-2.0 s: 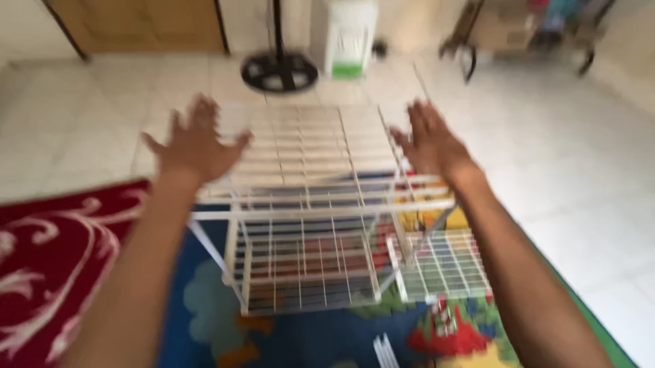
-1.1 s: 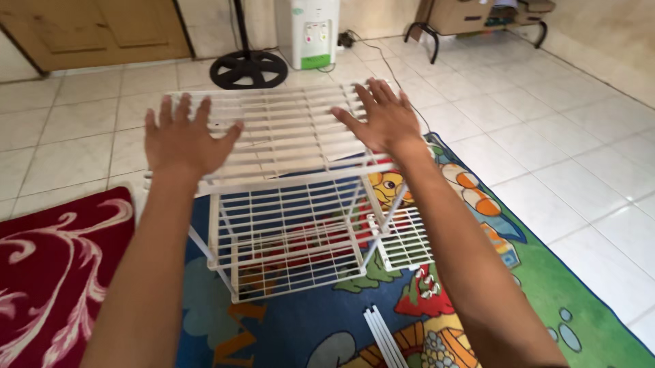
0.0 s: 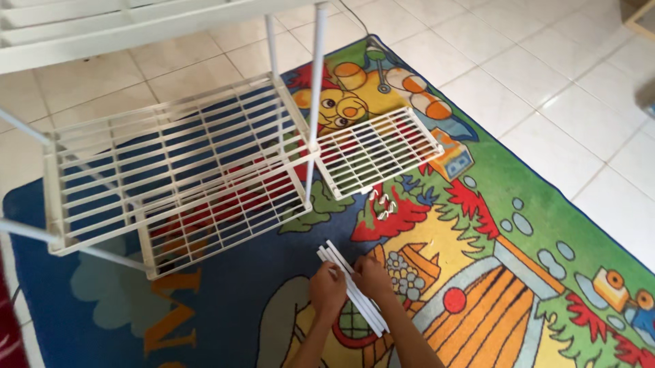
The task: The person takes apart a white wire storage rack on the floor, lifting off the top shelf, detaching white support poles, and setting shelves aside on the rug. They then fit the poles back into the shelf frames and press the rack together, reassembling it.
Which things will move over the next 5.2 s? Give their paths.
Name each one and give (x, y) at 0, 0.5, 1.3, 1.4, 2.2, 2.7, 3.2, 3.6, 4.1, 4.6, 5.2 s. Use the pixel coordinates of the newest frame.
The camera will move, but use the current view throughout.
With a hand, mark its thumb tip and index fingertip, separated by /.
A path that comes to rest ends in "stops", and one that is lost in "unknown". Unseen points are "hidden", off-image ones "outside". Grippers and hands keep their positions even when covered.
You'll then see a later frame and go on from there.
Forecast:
white support pole: (346, 266) (387, 197) outside outside outside outside outside outside outside outside outside
left hand: (342, 263)/(339, 263) (383, 242)/(380, 240) outside outside outside outside outside outside outside outside (384, 100)/(392, 76)
right hand: (349, 268)/(353, 265) (381, 198)/(382, 191) outside outside outside outside outside outside outside outside (395, 127)/(392, 127)

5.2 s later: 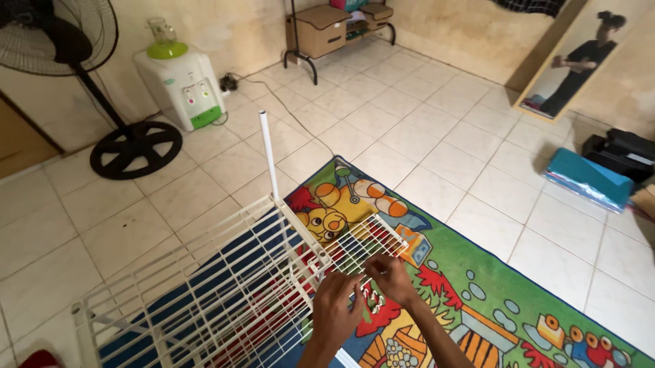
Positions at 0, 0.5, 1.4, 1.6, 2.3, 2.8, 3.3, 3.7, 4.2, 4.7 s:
white support pole: hidden hidden outside outside (353, 348) (358, 294) (215, 284) (93, 283) (89, 197) (74, 249)
left hand: (357, 286)/(358, 274) (346, 304)/(345, 290) outside outside (366, 349)/(363, 349) (369, 309)/(364, 305) (208, 329)/(200, 315) (36, 353)/(41, 332) (109, 310)/(90, 303) (113, 285)/(109, 279)
right hand: (368, 267)/(366, 266) (355, 286)/(355, 282) (359, 366)/(358, 363) outside (358, 358)/(355, 346) (351, 313)/(344, 306) (240, 329)/(229, 319) (104, 321)/(107, 317) (110, 244)/(108, 240) (130, 263)/(145, 236)

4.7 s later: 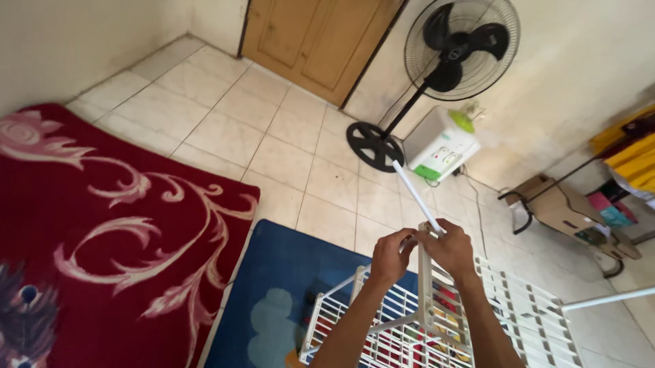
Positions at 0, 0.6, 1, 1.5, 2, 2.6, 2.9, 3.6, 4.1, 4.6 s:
white support pole: (417, 197) (417, 201) (421, 199) (413, 194) (471, 182) (465, 185) (470, 191) (460, 188) (442, 187) (448, 196)
left hand: (416, 239)/(416, 233) (414, 241)/(414, 234) (424, 231)/(421, 236) (400, 226)/(402, 228) (423, 221)/(429, 213) (415, 221)/(419, 216) (418, 224)/(420, 218) (418, 227)/(418, 217) (404, 227)/(406, 218) (415, 238)/(411, 213)
right hand: (420, 234)/(432, 227) (418, 234)/(425, 231) (424, 234)/(424, 231) (414, 228)/(413, 230) (435, 196)/(435, 202) (427, 205)/(427, 208) (428, 208)/(428, 213) (418, 214)/(418, 215) (403, 212)/(406, 213) (468, 296)/(478, 283)

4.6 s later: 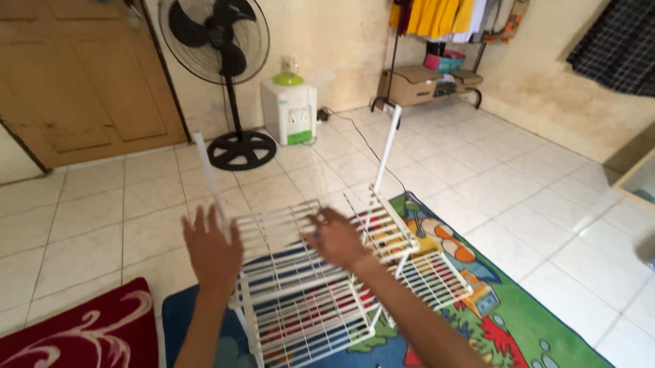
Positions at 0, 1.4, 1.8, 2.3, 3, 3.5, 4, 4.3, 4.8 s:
white support pole: hidden outside outside (394, 361) (289, 245) (235, 228) (224, 230) stops
left hand: (233, 227)/(216, 210) outside outside outside (287, 304)/(285, 298) (239, 274)/(237, 267) (232, 272)/(229, 265) (234, 273)/(231, 265) (236, 276)/(231, 269)
right hand: (302, 236)/(310, 217) outside outside outside (289, 264)/(291, 258) (230, 251)/(230, 237) (223, 251)/(218, 228) (224, 249)/(220, 237) (223, 253)/(218, 236)

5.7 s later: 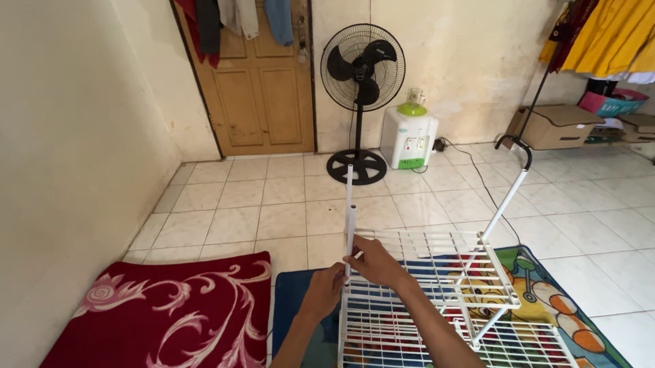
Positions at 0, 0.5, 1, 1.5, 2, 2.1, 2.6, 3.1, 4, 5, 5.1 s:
white support pole: (349, 243) (350, 247) (352, 244) (352, 243) (351, 248) (352, 248) (369, 245) stops
white support pole: outside outside outside outside outside outside outside outside outside (548, 248) (546, 246)
left hand: (347, 277)/(346, 271) (348, 284)/(346, 277) (348, 282)/(348, 273) (350, 282)/(347, 276) (348, 287)/(347, 280) (348, 289)/(346, 282) (380, 344)/(377, 329) outside outside (516, 283)/(517, 276) (514, 282)/(514, 274)
right hand: (346, 258)/(345, 248) (347, 265)/(345, 257) (348, 262)/(347, 255) (349, 263)/(347, 251) (349, 271)/(347, 255) (348, 269)/(346, 254) (424, 315)/(426, 308) outside outside (534, 268)/(539, 261) (530, 266)/(536, 258)

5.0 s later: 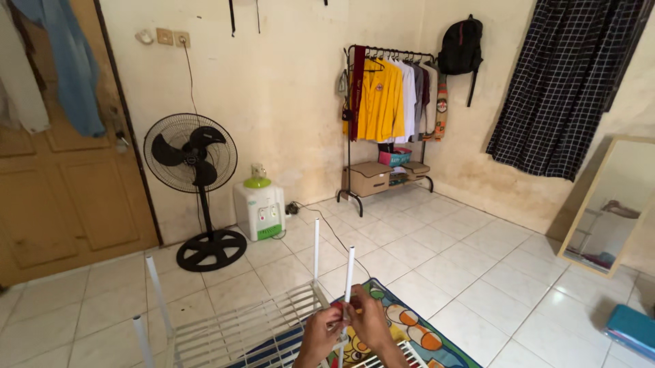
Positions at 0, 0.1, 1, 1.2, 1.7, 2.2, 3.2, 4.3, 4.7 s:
white wire storage rack: (261, 337) (261, 337) (261, 337) (261, 337) (261, 337) outside outside outside outside
white support pole: (144, 342) (144, 342) (144, 342) (144, 342) (144, 342) (130, 354) hidden hidden hidden
white support pole: (348, 281) (347, 280) (349, 301) (346, 299) (347, 295) (349, 297) (337, 303) hidden hidden
white wire shelf panel: (399, 358) (399, 358) (399, 358) (399, 358) (399, 358) (399, 358) (399, 358) outside outside
left hand: (345, 321)/(344, 314) (343, 320)/(342, 313) (338, 341)/(344, 322) (338, 337)/(345, 318) (177, 355)/(133, 354) (154, 328)/(163, 335) outside outside outside
right hand: (346, 303)/(348, 295) (344, 301)/(347, 293) (345, 321)/(344, 311) (343, 317)/(343, 304) (345, 315)/(344, 306) (345, 283)/(341, 302) (330, 315)/(329, 306) outside outside

